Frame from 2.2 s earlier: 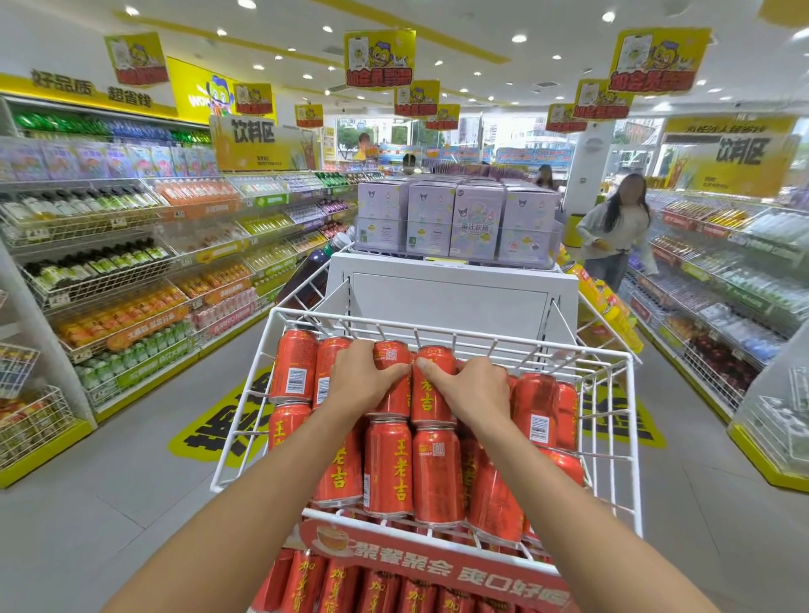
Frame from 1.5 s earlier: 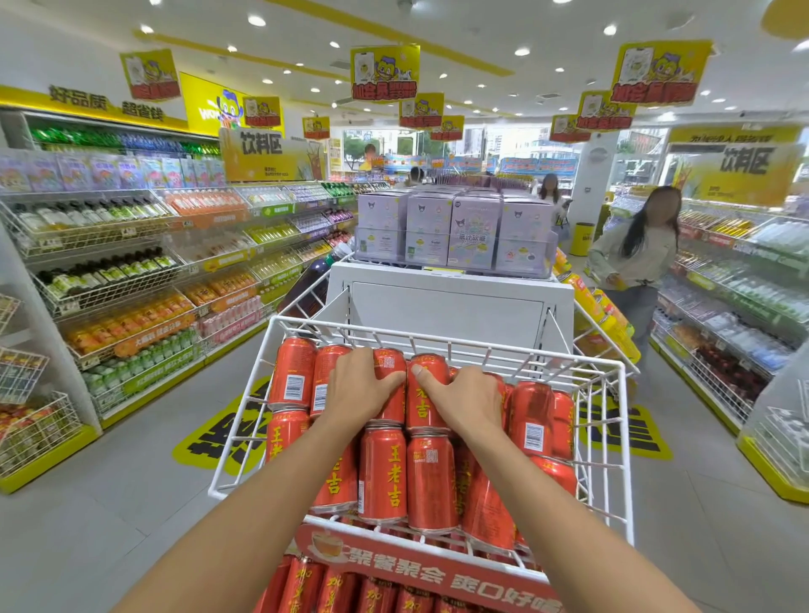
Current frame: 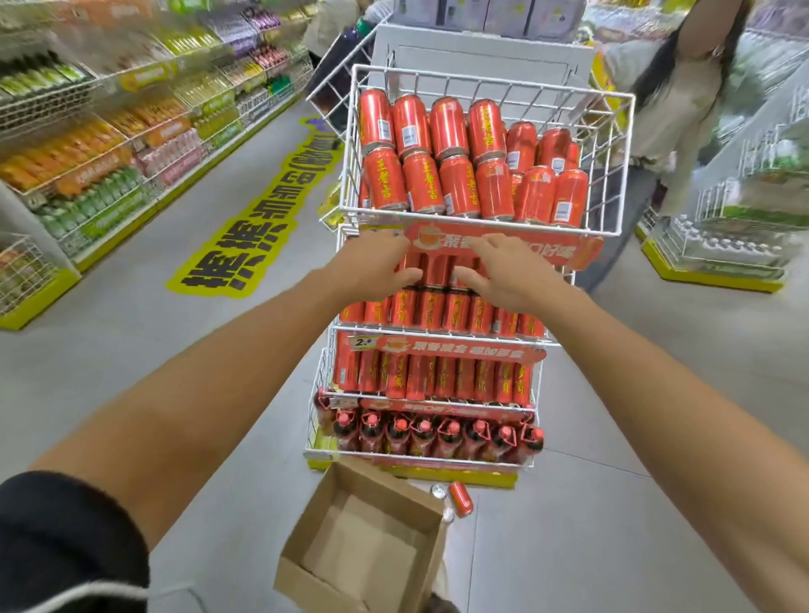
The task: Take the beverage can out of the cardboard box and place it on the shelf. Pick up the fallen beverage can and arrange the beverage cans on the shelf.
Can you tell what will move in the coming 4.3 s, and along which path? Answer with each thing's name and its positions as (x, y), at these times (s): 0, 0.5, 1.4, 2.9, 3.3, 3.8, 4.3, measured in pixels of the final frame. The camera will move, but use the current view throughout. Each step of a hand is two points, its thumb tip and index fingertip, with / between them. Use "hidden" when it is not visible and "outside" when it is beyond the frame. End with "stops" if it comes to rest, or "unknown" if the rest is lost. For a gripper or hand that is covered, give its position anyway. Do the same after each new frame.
red herbal tea can: hidden (418, 500) (418, 500) (419, 502) (424, 490) (475, 376) (519, 225)
red herbal tea can: (460, 498) (460, 498) (460, 498) (457, 494) (471, 484) (513, 377) (565, 221)
left hand: (423, 272)/(398, 263) (395, 301)/(370, 294) (479, 362)/(457, 357) (422, 495)/(405, 498) (430, 489)/(413, 482) (482, 389)/(461, 356) (522, 237)/(504, 204)
right hand: (457, 270)/(473, 247) (418, 285)/(430, 259) (509, 357)/(513, 344) (455, 502)/(463, 489) (470, 493)/(475, 481) (511, 388)/(512, 363) (542, 221)/(550, 204)

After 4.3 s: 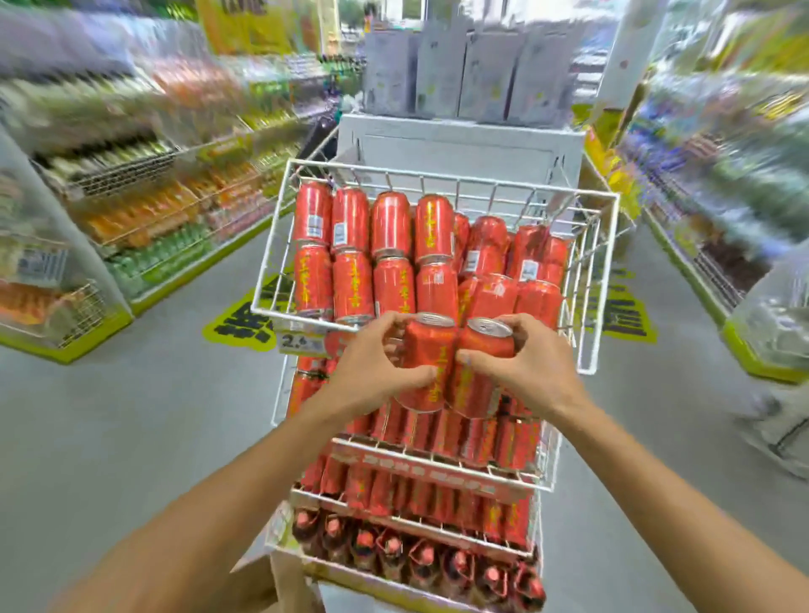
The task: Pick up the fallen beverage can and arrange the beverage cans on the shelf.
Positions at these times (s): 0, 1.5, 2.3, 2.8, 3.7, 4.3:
red herbal tea can: (426, 361) (499, 233) (498, 229) (499, 228) (505, 229) (508, 233)
red herbal tea can: (480, 367) (540, 241) (536, 242) (540, 239) (547, 239) (549, 238)
left hand: (435, 374)/(421, 327) (515, 233)/(489, 228) (517, 237)/(489, 239) (513, 250)/(486, 258) (514, 257)/(490, 257) (522, 260)/(490, 266)
right hand: (455, 360)/(483, 331) (532, 214)/(546, 231) (522, 228)/(539, 240) (521, 250)/(533, 259) (523, 265)/(533, 279) (525, 263)/(550, 293)

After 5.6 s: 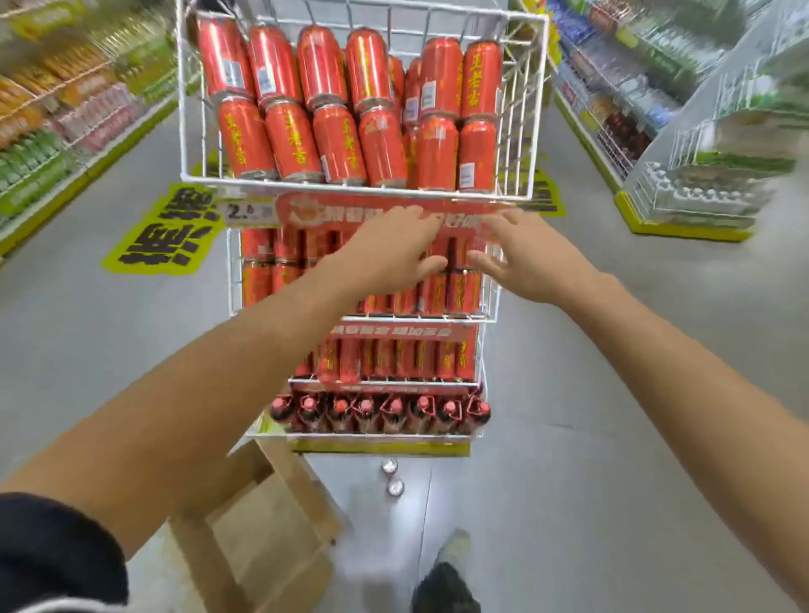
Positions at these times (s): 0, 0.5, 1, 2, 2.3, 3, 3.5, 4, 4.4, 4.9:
red herbal tea can: (394, 488) (394, 488) (394, 488) (387, 483) (378, 440) (369, 131) (374, 118) stops
red herbal tea can: (389, 468) (389, 468) (389, 468) (401, 460) (407, 421) (428, 136) (423, 136) (416, 138) (415, 135) (419, 116)
left hand: (442, 261)/(422, 241) (379, 475)/(366, 461) (390, 493)/(381, 485) (393, 495)/(387, 479) (381, 455)/(380, 431) (382, 122)/(368, 119) (387, 104)/(372, 113) (391, 123)/(362, 120) (391, 115)/(362, 128) (387, 117)/(366, 126)
right hand: (465, 252)/(487, 237) (416, 445)/(422, 422) (393, 472)/(403, 464) (392, 469)/(401, 461) (397, 432)/(402, 406) (412, 90)/(426, 102) (405, 84)/(433, 127) (403, 113)/(435, 119) (396, 133)/(428, 140) (400, 107)/(430, 130)

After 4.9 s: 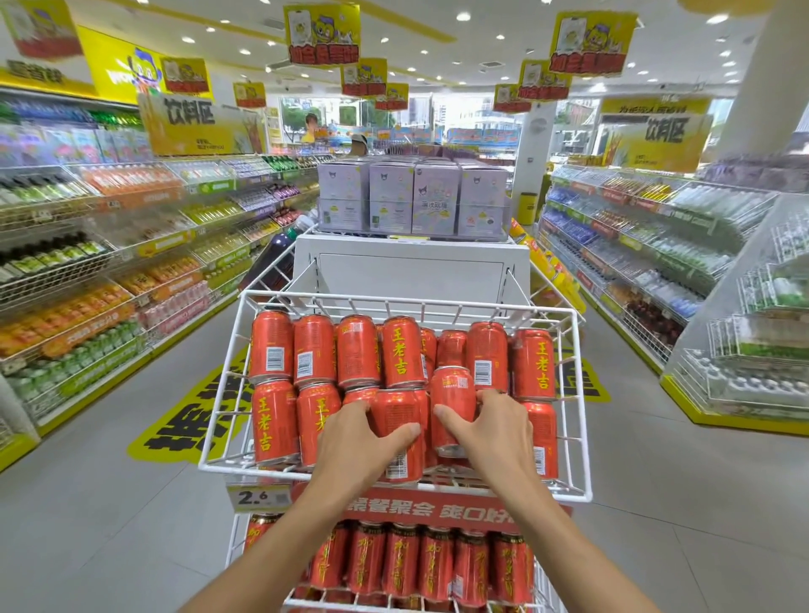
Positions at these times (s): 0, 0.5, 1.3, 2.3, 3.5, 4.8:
red herbal tea can: (399, 435) (416, 388) (446, 348) (447, 355) (440, 355) (440, 355)
red herbal tea can: (453, 411) (455, 429) (456, 428) (457, 429) (445, 423) (445, 423)
red herbal tea can: (274, 422) (274, 422) (274, 422) (274, 422) (274, 418) (260, 413)
red herbal tea can: (319, 422) (319, 422) (319, 422) (319, 422) (319, 422) (304, 411)
left hand: (418, 421)/(396, 425) (437, 378)/(406, 392) (467, 331)/(434, 343) (450, 358)/(436, 356) (286, 422)/(260, 421) (273, 425)/(252, 406)
right hand: (432, 401)/(464, 416) (438, 425)/(471, 431) (442, 421)/(472, 413) (444, 420)/(479, 406) (361, 424)/(379, 383) (282, 423)/(304, 401)

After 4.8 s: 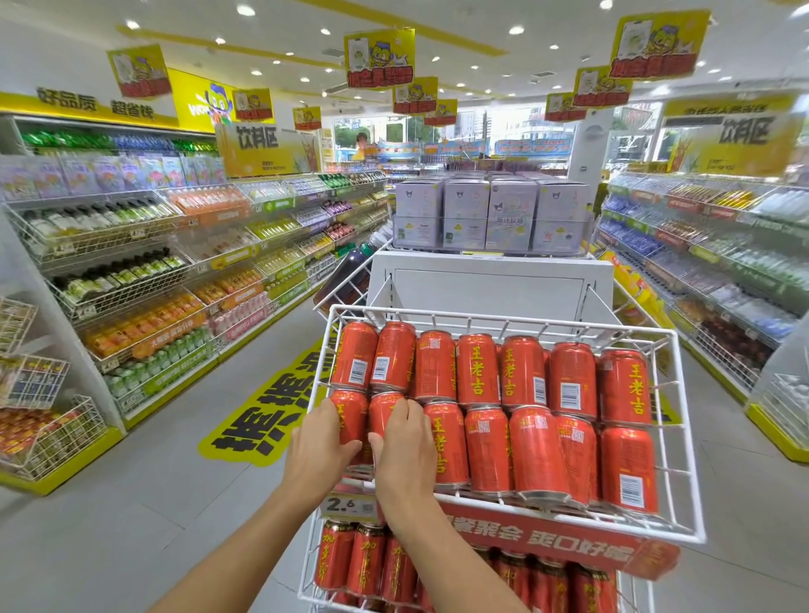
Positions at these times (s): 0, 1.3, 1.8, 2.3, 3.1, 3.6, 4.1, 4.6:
left hand: (360, 435)/(342, 416) (462, 428)/(440, 419) (453, 441)/(432, 408) (461, 431)/(427, 400) (559, 463)/(521, 447) (549, 449)/(528, 441) (546, 433)/(528, 432) (541, 380)/(521, 374)
right hand: (369, 434)/(390, 414) (467, 417)/(483, 407) (466, 451)/(483, 430) (469, 444)/(480, 418) (562, 445)/(583, 435) (561, 442)/(580, 428) (567, 434)/(587, 433) (565, 384)/(592, 387)

